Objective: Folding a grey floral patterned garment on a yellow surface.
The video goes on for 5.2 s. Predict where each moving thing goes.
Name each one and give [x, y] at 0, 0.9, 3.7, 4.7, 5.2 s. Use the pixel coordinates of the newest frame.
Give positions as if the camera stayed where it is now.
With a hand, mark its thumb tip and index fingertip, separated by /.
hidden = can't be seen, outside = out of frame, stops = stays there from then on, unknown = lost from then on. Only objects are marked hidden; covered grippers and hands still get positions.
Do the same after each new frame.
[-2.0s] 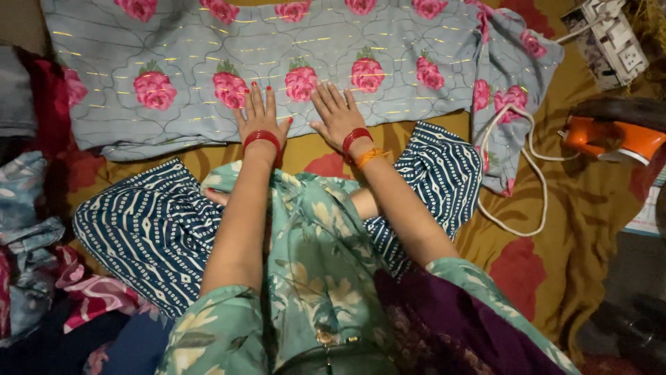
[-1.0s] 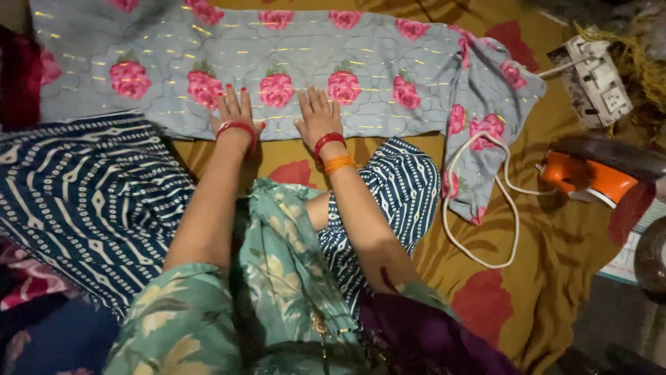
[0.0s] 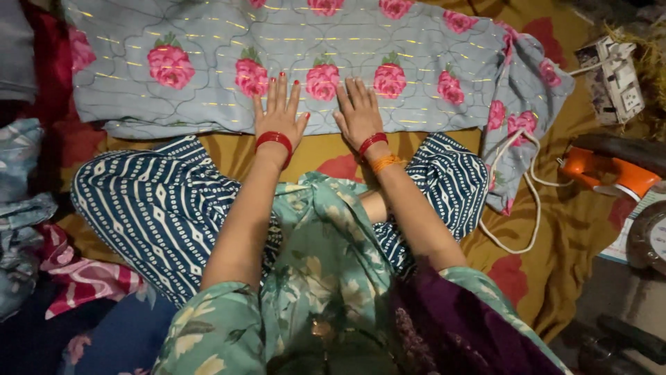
grey garment with pink roses: [329, 64] [317, 62] [196, 76] [34, 104] outside
left hand: [307, 117]/[295, 82] [302, 115]/[302, 97] [231, 101]/[232, 90] [181, 108]/[177, 94] [151, 120]/[141, 98]
right hand: [333, 115]/[338, 85] [314, 126]/[318, 107] unknown

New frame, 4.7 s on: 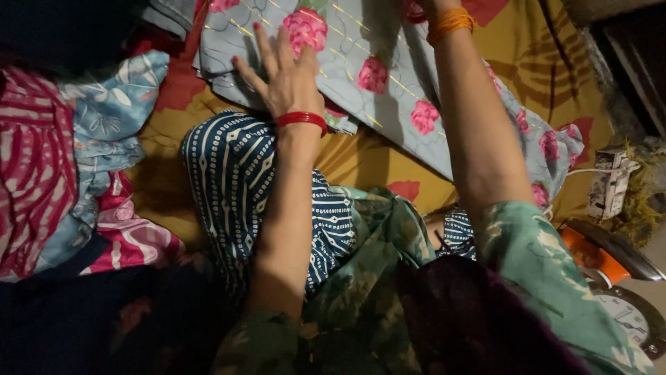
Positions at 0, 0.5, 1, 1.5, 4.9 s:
grey garment with pink roses: [383, 60] [355, 50] [323, 32] [380, 76] [452, 137]
left hand: [306, 75]/[310, 61] [275, 75]/[283, 50] [230, 47]/[224, 19] [324, 54]/[323, 34] unknown
right hand: [368, 119]/[381, 107] [350, 132]/[362, 120] unknown

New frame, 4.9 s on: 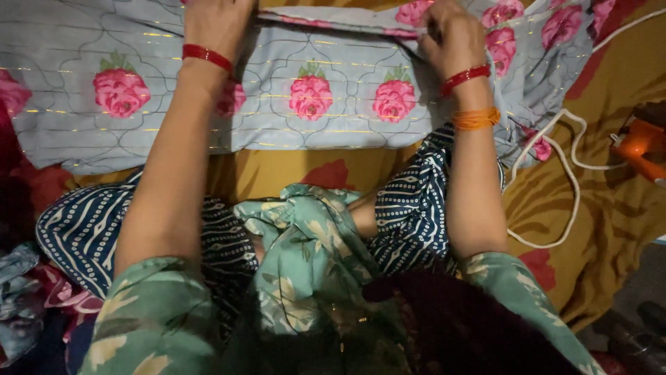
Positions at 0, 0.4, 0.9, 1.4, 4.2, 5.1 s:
grey garment with pink roses: [314, 77] [313, 83] [306, 82] [303, 82] [292, 62] [292, 91]
right hand: [428, 36]/[428, 23] [430, 67]/[432, 54] [384, 31]/[380, 20] [283, 32]/[283, 20] [340, 15]/outside [245, 117]/[248, 77]

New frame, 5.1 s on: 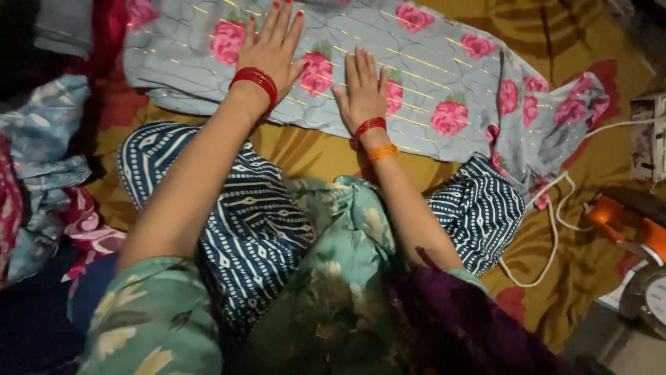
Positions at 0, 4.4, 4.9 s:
right hand: [333, 84]/[350, 50] [388, 60]/[414, 28] [330, 44]/[353, 3]

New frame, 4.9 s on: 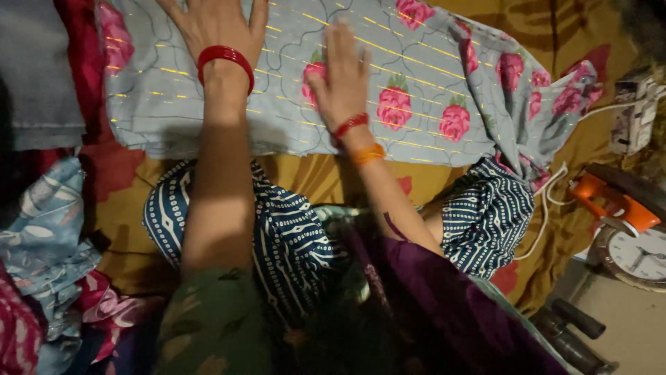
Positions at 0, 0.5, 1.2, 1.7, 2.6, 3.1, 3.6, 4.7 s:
right hand: [316, 73]/[342, 27] [380, 81]/[410, 46] [393, 81]/[429, 49] [397, 81]/[434, 50] [459, 72]/[497, 45] [506, 58]/[536, 44] unknown

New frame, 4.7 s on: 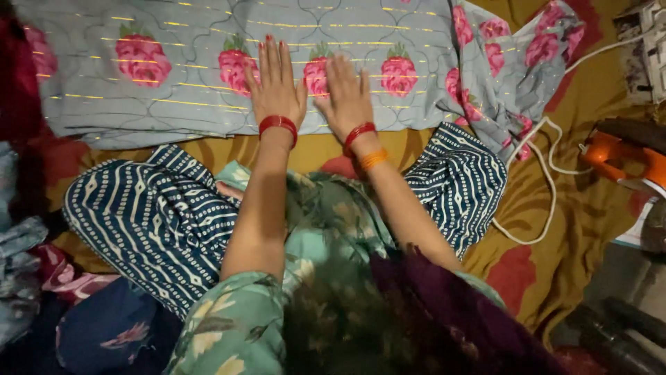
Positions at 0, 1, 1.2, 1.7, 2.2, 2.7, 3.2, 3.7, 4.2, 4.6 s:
grey garment with pink roses: [327, 54] [327, 54] [327, 54] [327, 54] [321, 66] [340, 65] stops
left hand: [301, 80]/[280, 41] [273, 114]/[262, 82] [243, 115]/[212, 76] [128, 88]/[120, 74] [91, 122]/[56, 88] [218, 104]/[186, 59] [237, 103]/[209, 57] [259, 108]/[236, 67] [268, 128]/[257, 89] [302, 125]/[285, 92]
right hand: [319, 95]/[339, 56] [319, 129]/[328, 92] [320, 130]/[329, 93] [307, 124]/[312, 95] [221, 139]/[222, 131] [268, 115]/[269, 79] [296, 126]/[304, 89] [305, 136]/[315, 100] [308, 143]/[316, 104] [309, 143]/[317, 103]

